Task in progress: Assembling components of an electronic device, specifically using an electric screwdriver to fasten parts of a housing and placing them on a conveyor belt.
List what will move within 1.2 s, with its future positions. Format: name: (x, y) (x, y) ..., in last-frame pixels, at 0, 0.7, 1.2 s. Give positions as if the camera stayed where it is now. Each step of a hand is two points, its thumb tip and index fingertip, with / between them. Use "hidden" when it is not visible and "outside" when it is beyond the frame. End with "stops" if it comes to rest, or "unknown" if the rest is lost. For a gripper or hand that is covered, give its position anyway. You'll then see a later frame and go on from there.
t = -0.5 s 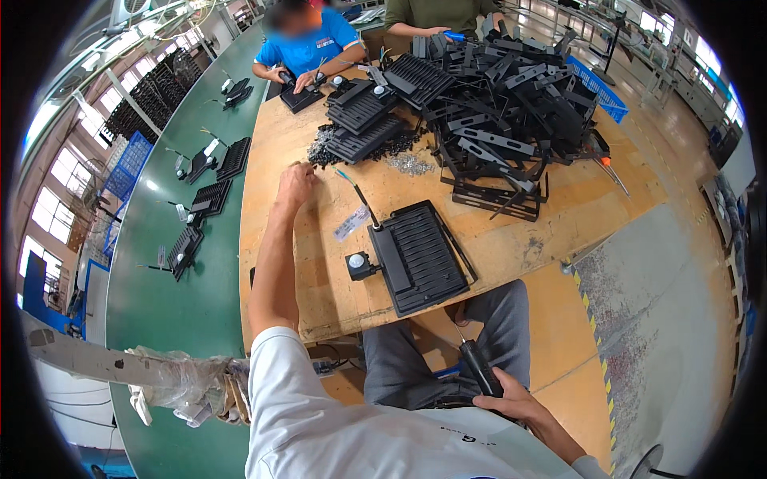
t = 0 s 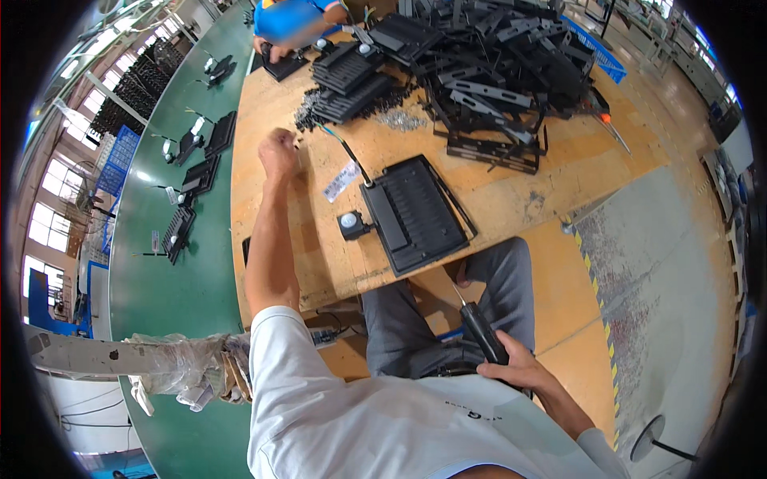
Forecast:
black electric screwdriver: (483, 332) (478, 318) (466, 316)
small screw: hidden (412, 248) (426, 257)
left hand: (294, 139)/(292, 136) (401, 246)/(404, 238) (417, 257)/(419, 247)
right hand: (478, 371)/(480, 339) (472, 361)/(478, 328) (461, 367)/(465, 328)

